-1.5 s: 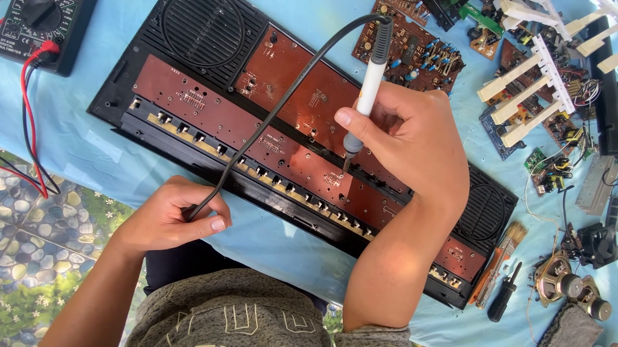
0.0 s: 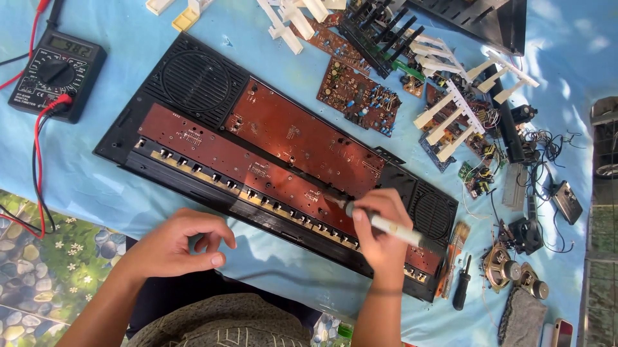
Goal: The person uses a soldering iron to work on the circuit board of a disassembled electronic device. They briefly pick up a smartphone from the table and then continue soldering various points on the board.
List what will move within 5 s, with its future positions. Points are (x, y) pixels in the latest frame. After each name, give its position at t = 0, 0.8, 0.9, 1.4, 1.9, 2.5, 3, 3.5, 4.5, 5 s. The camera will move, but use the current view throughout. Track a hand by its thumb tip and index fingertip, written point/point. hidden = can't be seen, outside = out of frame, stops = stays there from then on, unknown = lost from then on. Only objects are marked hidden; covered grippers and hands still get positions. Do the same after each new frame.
white and grey soldering iron: (379, 223) (382, 266) (381, 266) (392, 259) (391, 268) (390, 265) (385, 261) (381, 259) (403, 272) (406, 274)
left hand: (228, 258)/(232, 251) (229, 247)/(234, 246) (229, 247)/(233, 246) (227, 246)/(234, 244) (226, 244)/(233, 244) (223, 242)/(233, 243) stops
right hand: (358, 207)/(355, 202) (372, 256)/(364, 239) (371, 255)/(363, 238) (388, 244)/(378, 232) (386, 255)/(373, 241) (383, 251)/(369, 239) (374, 249)/(366, 231) (369, 248)/(364, 231) (398, 259)/(384, 247) (402, 258)/(388, 250)

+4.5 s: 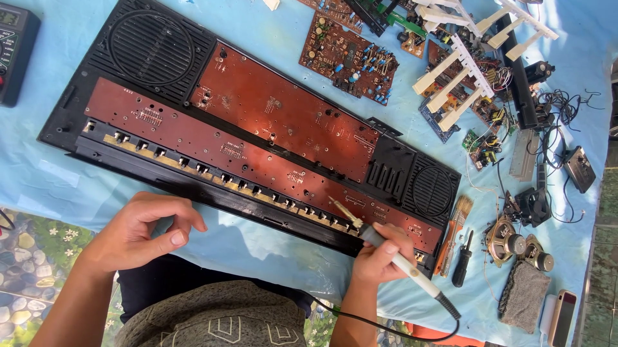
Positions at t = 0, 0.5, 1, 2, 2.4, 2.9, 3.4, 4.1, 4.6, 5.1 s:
white and grey soldering iron: (396, 257) (400, 258) (407, 258) (414, 269) (419, 271) (432, 275) (435, 272) (434, 268) (446, 290) (446, 283)
right hand: (390, 243)/(376, 229) (395, 241)/(381, 232) (405, 241)/(389, 231) (418, 253)/(399, 247) (424, 256)/(405, 249) (439, 261)/(415, 257) (443, 257)/(421, 252) (443, 252)/(419, 248) (456, 274)/(433, 270) (453, 268)/(427, 264)

